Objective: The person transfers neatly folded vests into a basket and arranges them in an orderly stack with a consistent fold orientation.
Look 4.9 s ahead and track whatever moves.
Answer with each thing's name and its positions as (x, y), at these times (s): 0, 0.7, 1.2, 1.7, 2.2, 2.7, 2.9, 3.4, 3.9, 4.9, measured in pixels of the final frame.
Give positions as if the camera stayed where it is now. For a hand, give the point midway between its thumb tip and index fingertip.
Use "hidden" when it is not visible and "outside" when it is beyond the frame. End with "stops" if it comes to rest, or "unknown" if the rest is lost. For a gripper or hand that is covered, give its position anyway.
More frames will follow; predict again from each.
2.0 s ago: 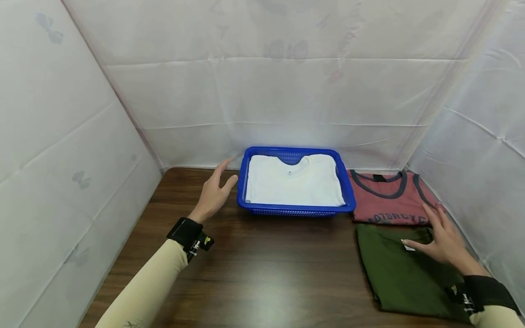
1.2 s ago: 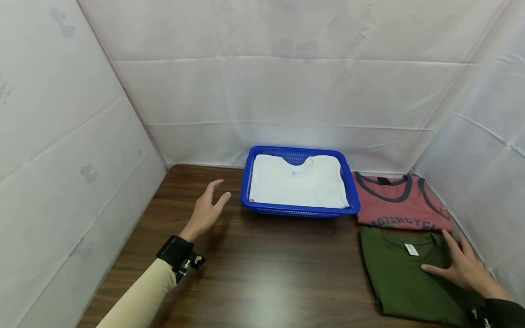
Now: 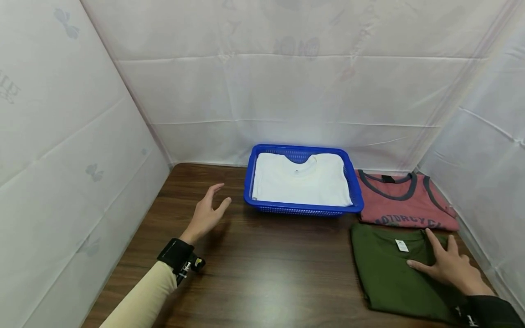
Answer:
folded dark green shirt: (404, 271) (386, 266) (369, 263) (355, 260) (342, 259) (329, 257) (324, 256) (316, 257) (309, 257) (307, 257)
left hand: (220, 191) (219, 193) (221, 195) (222, 200) (226, 208) (230, 214) (233, 216) (245, 221) (253, 224) (265, 226)
right hand: (416, 244) (394, 239) (376, 236) (365, 237) (361, 249) (349, 246) (345, 246) (337, 247) (329, 245) (327, 246)

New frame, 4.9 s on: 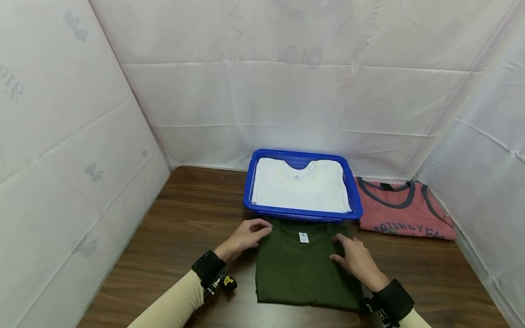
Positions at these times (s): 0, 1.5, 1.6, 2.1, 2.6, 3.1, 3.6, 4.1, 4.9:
folded dark green shirt: (306, 262) (306, 263) (306, 263) (306, 262) (306, 261) (306, 261) (307, 247) (306, 233) (305, 213)
left hand: (265, 230) (269, 243) (268, 244) (265, 249) (262, 246) (263, 245) (261, 236) (259, 221) (259, 205)
right hand: (326, 251) (325, 252) (325, 252) (332, 255) (337, 257) (339, 254) (344, 244) (345, 232) (345, 216)

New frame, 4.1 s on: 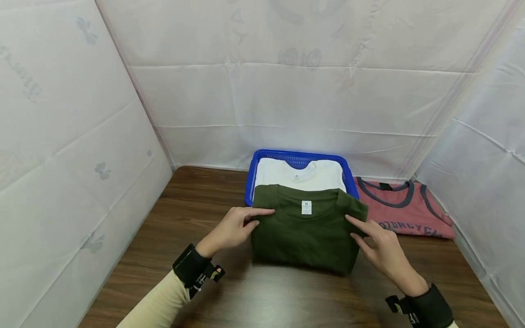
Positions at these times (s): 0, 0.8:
folded dark green shirt: (305, 230) (304, 210)
left hand: (259, 218) (259, 202)
right hand: (344, 229) (343, 213)

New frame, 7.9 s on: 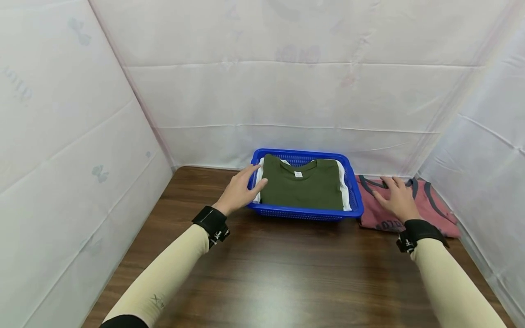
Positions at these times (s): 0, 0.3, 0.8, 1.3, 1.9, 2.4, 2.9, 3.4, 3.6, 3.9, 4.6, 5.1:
folded red tank top with gray trim: (406, 208) (406, 208) (407, 207) (407, 208) (408, 212) (412, 225) (415, 238) (418, 252) (420, 258) (421, 263) (422, 271) (422, 273)
left hand: (257, 173) (250, 179) (240, 186) (230, 189) unknown
right hand: (372, 185) (379, 195) (381, 203) (382, 207) (384, 212) (387, 226) (388, 238) (391, 254) (392, 260) (393, 266) (396, 276) (427, 246)

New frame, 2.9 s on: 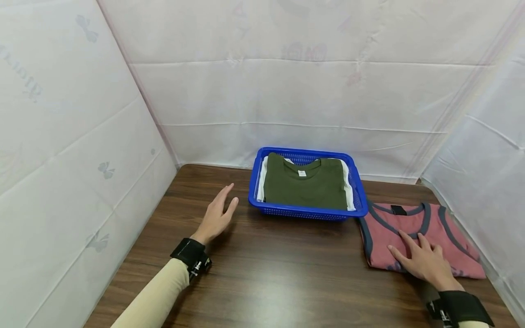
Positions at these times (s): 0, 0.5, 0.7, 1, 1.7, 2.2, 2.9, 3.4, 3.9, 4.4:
folded red tank top with gray trim: (420, 239) (423, 254) (424, 259) (425, 264) (426, 273) (426, 274) (418, 275) (402, 277) (377, 277) (355, 277)
right hand: (392, 238) (395, 254) (396, 261) (397, 267) (400, 277) (432, 247) (429, 253) (418, 256) (401, 257) (377, 258)

